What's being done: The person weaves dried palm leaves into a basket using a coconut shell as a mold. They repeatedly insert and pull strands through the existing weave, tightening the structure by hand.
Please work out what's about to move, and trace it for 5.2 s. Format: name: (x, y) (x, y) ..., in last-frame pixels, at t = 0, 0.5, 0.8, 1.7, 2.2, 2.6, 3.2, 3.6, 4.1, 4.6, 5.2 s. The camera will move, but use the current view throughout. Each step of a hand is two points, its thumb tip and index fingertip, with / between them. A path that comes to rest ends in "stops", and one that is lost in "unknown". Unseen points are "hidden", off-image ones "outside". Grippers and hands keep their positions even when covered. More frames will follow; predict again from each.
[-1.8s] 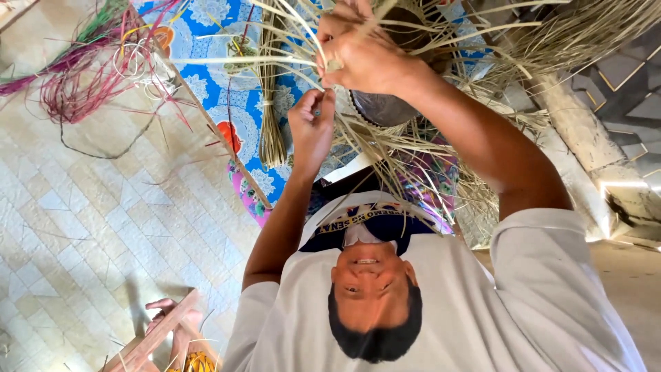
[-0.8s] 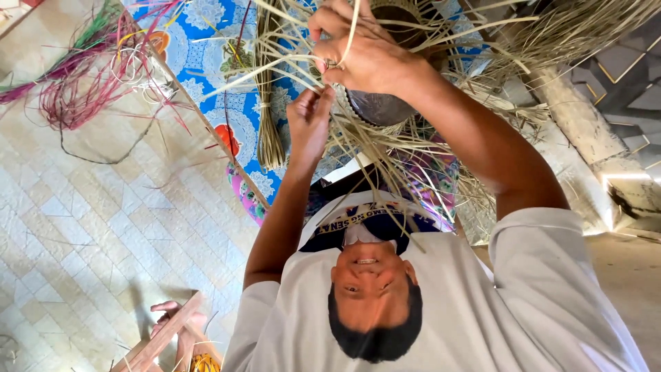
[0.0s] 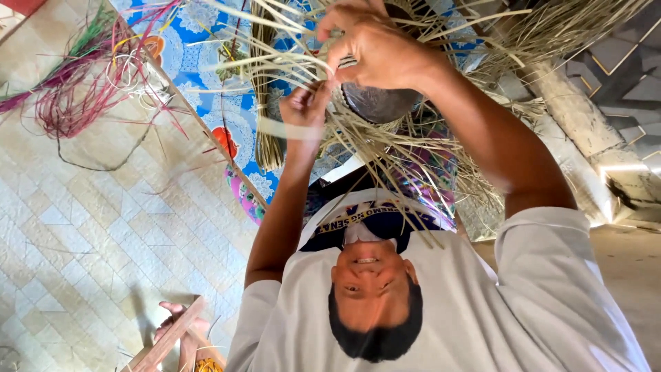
tied bundle of dried palm strips: (262, 82) (262, 82) (262, 82) (262, 82) (262, 82) (262, 82) (263, 97) (268, 87) (267, 81) (266, 82) (262, 78)
left hand: (330, 86)/(331, 86) (329, 78)/(331, 84) (329, 79)/(333, 82) (320, 75)/(324, 87) (326, 73)/(330, 82) (261, 119)/(277, 111) (272, 105)/(266, 117) (276, 92)/(276, 100) (272, 90)/(278, 99) (275, 84)/(278, 89) (273, 82)/(279, 91)
right hand: (333, 84)/(334, 80) (318, 58)/(326, 55) (318, 70)/(323, 61) (349, 144)/(340, 165) (390, 172)/(389, 181) (473, 235)/(445, 233) (314, 187)/(306, 185) (304, 152)/(301, 147) (295, 141)/(294, 135) (302, 149)/(302, 145) (292, 158)/(294, 155)

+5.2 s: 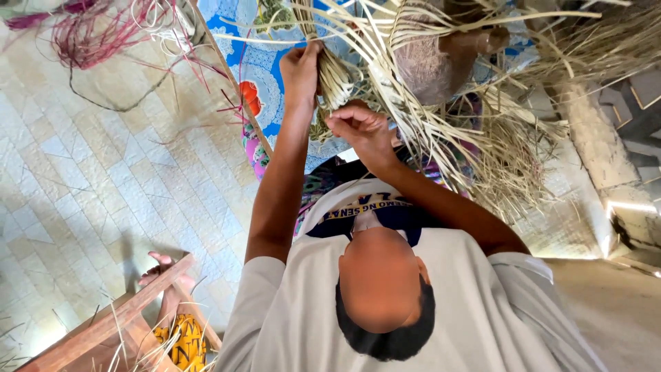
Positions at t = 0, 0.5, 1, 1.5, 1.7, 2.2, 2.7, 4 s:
tied bundle of dried palm strips: (311, 36) (271, 10) outside stops
single long dried palm strip: (322, 116) (492, 122) (408, 183) (419, 175) (414, 171) (356, 151) (396, 117) (429, 105)
left hand: (319, 43)/(322, 55) (286, 57)/(279, 64) (402, 178)/(421, 170) (417, 175)/(433, 163) (398, 149)/(408, 141) (263, 93)/(269, 84) outside (371, 78)/(382, 77)
right hand: (327, 125)/(329, 122) outside (419, 190)/(410, 188) (428, 185)/(421, 187) (434, 190)/(427, 192) (449, 200)/(444, 203) (471, 164)/(460, 164) (491, 133)/(481, 133)

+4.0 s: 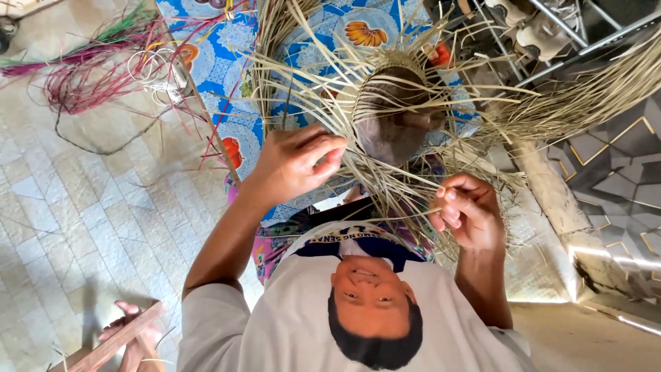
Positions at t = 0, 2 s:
single long dried palm strip: (390, 169) (387, 149)
left hand: (339, 148)/(348, 148) (304, 175)/(336, 182)

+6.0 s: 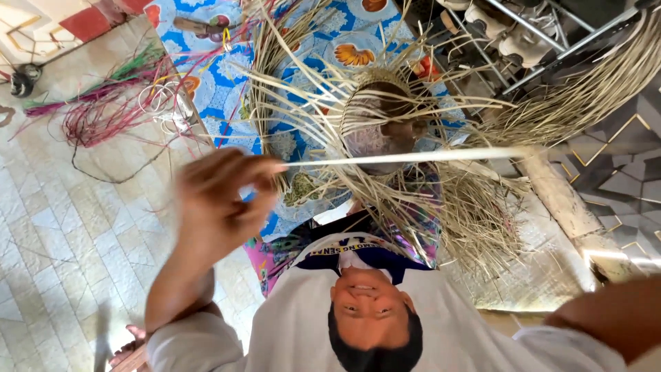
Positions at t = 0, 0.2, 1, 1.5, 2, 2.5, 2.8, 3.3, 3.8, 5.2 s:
single long dried palm strip: (413, 157) (397, 137) (322, 145) (317, 148) (313, 152) (329, 140) (355, 122) (337, 137) hidden hidden
left hand: (272, 170)/(284, 169) (329, 153)/(336, 163) (206, 157)/(208, 174) (293, 157)/(297, 166) (269, 146)/(272, 162) (326, 147)/(329, 145) (325, 146)/(328, 148) (324, 143)/(330, 145) (323, 139)/(330, 148) (326, 146)/(330, 138)

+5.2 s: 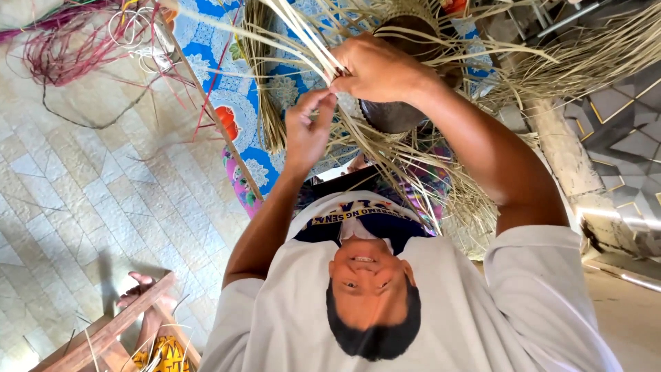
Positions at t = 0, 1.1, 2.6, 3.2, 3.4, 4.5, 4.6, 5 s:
left hand: (334, 100)/(340, 90) (338, 97)/(339, 87) (345, 89)/(343, 106) (345, 83)/(349, 98) (349, 81)/(352, 93) (353, 74)/(340, 99) (348, 73)/(345, 94) (346, 77)/(348, 82)
right hand: (336, 89)/(356, 90) (331, 88)/(333, 84) (350, 76)/(352, 84) (353, 91)/(349, 87) (367, 99)/(357, 93) (390, 88)/(375, 83) (373, 105)/(370, 102) (380, 126)/(379, 124)

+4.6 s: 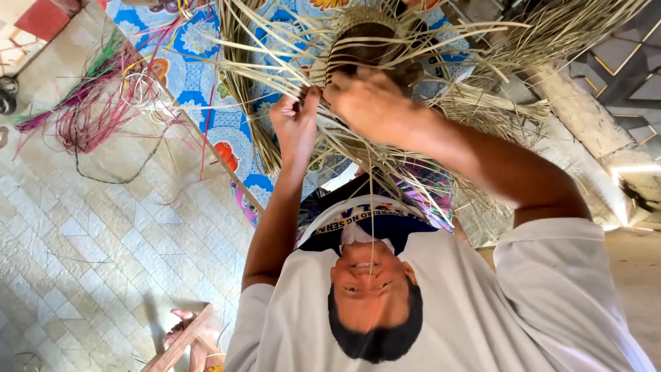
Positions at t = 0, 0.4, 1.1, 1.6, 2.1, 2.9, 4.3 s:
left hand: (313, 89)/(315, 109) (314, 93)/(317, 97) (315, 98)/(309, 119) (469, 196)/(477, 177) (467, 184)/(457, 189) (419, 172)/(426, 175) (293, 143)/(301, 142)
right hand: (344, 113)/(340, 111) (355, 131)/(354, 130) (540, 187)/(535, 170) (518, 187)/(515, 187) (480, 180)/(498, 195) (454, 159)/(451, 171) unknown

